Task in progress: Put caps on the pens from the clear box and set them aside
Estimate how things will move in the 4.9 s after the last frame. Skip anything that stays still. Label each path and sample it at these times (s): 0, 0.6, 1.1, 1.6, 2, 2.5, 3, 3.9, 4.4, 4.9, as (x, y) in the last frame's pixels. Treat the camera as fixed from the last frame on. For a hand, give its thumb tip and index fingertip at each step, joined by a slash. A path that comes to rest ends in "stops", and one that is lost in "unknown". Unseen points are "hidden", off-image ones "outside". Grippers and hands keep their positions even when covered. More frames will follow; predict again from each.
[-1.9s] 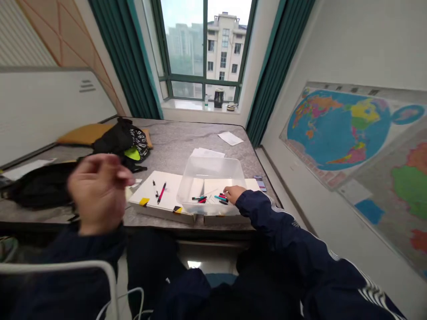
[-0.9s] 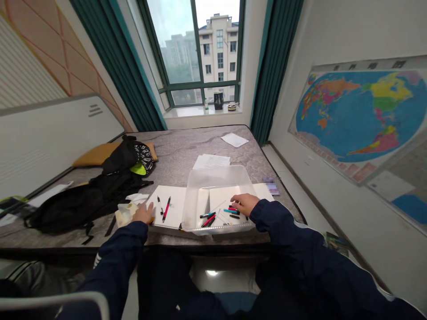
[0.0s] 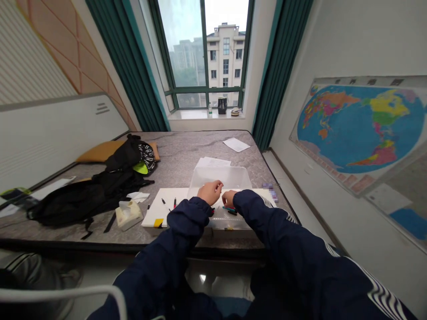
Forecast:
teal pen barrel: (229, 210) (229, 210) (223, 203) (218, 184) (211, 177) (215, 177) (214, 181) (213, 184) (211, 177) (206, 175)
left hand: (222, 187)/(222, 185) (218, 199)/(219, 199) (218, 191)/(218, 191) (220, 186)/(219, 186) (213, 178)/(211, 179) (218, 178)/(215, 180) (215, 183)/(214, 184) (214, 187)/(215, 185) (213, 182)/(215, 178) (208, 178)/(211, 176)
right hand: (227, 207)/(226, 205) (232, 210)/(229, 208) (228, 205)/(226, 204) (220, 189)/(219, 187) (223, 200)/(224, 199) (229, 209)/(227, 204) (231, 210)/(229, 206) (220, 206)/(218, 205) (219, 195)/(218, 196) (220, 184)/(217, 185)

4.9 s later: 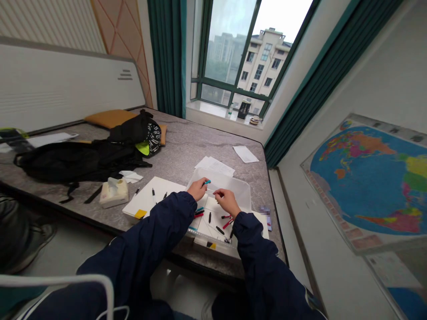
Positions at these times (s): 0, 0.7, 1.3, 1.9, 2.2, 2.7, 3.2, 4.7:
black pen grip section: (209, 217) (209, 217) (209, 217) (209, 217) (209, 211) (219, 192) (218, 189) (213, 188)
thin pen refill: (214, 190) (217, 189) (217, 188) (215, 182) (215, 182) (211, 180) (212, 179) (207, 176)
left hand: (207, 185)/(211, 183) (215, 191)/(214, 196) (215, 192)/(214, 196) (214, 187)/(213, 191) (214, 188)/(213, 190) (212, 185)/(212, 187) (213, 186)/(212, 189) (214, 188)/(211, 188)
right hand: (218, 195)/(214, 195) (219, 189)/(216, 188) (217, 190)/(214, 189) (211, 214)/(212, 210) (209, 220)/(207, 213) (219, 190)/(219, 189) (220, 188)/(220, 186) (220, 235)/(226, 231)

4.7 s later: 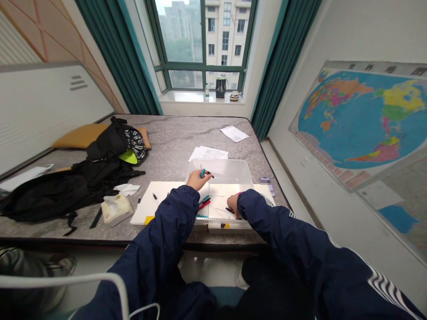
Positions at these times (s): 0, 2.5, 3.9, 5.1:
teal pen barrel: (203, 172) (203, 175) (209, 183) (209, 180)
black pen grip section: (210, 175) (210, 176) (214, 185) (214, 183)
thin pen refill: (201, 166) (202, 168) (211, 177) (209, 174)
left hand: (212, 175)/(209, 176) (212, 176)/(208, 177) (216, 190)/(213, 190) (216, 186)/(213, 184)

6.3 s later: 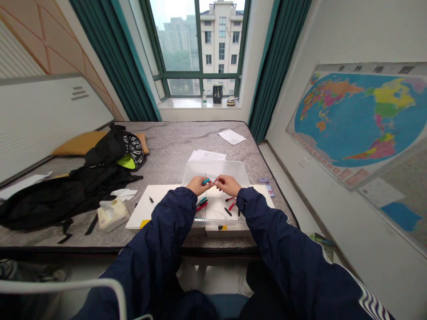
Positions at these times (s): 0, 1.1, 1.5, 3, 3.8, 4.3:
teal pen barrel: (206, 181) (210, 190) (210, 191) (207, 177) (206, 173) (198, 168)
black pen grip section: (211, 181) (214, 178) (217, 179) (212, 169) (211, 169) (216, 165)
left hand: (213, 184)/(210, 186) (208, 193)/(210, 193) (209, 194)/(210, 194) (214, 179)/(212, 178) (217, 176)/(217, 172) (204, 166)/(208, 167)
right hand: (215, 184)/(215, 184) (219, 177)/(216, 175) (221, 177)/(217, 175) (215, 182)/(217, 177) (214, 183)/(215, 183) (218, 178)/(219, 178)

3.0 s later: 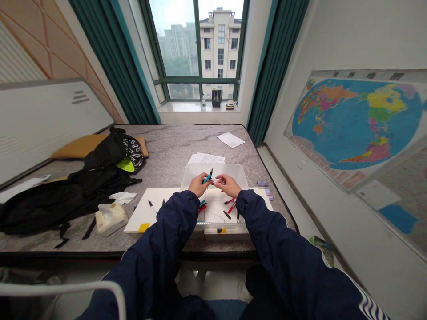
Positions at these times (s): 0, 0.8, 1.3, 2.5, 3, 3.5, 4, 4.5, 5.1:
teal pen barrel: (206, 180) (205, 176) (198, 171) (209, 178) (205, 174) (205, 173) (203, 171) (209, 177) (209, 179)
black pen grip section: (211, 172) (210, 172) (215, 168) (214, 165) (208, 161) (209, 161) (206, 159) (214, 165) (215, 165)
clear pen barrel: (214, 180) (213, 181) (218, 177) (215, 174) (208, 170) (209, 169) (206, 167) (212, 173) (212, 172)
left hand: (213, 182)/(211, 181) (216, 179)/(216, 175) (203, 169)/(207, 170) (215, 180)/(219, 174) (210, 175)/(213, 170) (210, 174)/(214, 169) (209, 172)/(211, 167) (213, 178)/(215, 174) (214, 180)/(217, 177)
right hand: (214, 185)/(216, 180) (214, 186)/(214, 186) (217, 181)/(218, 181) (215, 183)/(216, 180) (206, 211)/(206, 210) (204, 215)/(200, 217) (206, 205)/(203, 206) (215, 170)/(214, 169) (214, 173)/(212, 171)

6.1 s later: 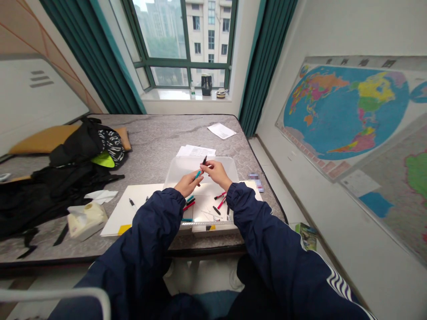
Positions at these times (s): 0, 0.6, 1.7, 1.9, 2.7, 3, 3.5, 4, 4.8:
black pen grip section: (204, 160) (200, 166) (187, 162) (188, 162) (189, 163) (187, 161) (186, 162) (187, 161) (192, 163)
clear pen barrel: (202, 168) (200, 174) (194, 169) (195, 168) (195, 169) (191, 168) (189, 168) (190, 168) (193, 171)
left hand: (204, 178)/(207, 172) (203, 180)/(203, 182) (198, 178)/(202, 169) (199, 177)/(202, 168) (200, 176)/(202, 169) (197, 173)/(199, 167) (195, 173)/(196, 169) (197, 173)/(199, 173) (198, 176)/(199, 175)
right hand: (201, 166)/(201, 166) (199, 172)/(198, 170) (200, 214)/(199, 211) (201, 216)/(201, 212) (209, 223)/(203, 221) (209, 221)/(204, 217) (209, 218)/(206, 216) unknown

